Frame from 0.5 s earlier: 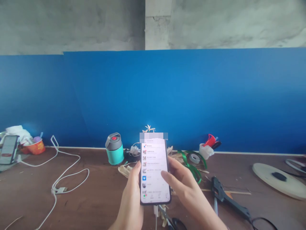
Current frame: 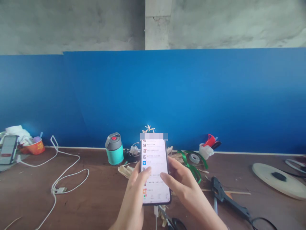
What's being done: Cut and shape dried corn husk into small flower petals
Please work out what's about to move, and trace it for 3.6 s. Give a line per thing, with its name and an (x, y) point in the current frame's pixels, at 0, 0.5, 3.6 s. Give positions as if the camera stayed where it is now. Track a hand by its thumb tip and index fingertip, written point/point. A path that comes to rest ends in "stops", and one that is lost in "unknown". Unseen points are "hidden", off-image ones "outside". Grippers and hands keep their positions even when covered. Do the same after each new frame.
black smartphone with lit screen: (155, 169) (150, 164) (164, 165)
white phone charging cable: (156, 213) (156, 204) (170, 209)
left hand: (149, 164)/(147, 155) (139, 159)/(146, 155) (146, 154)/(149, 157)

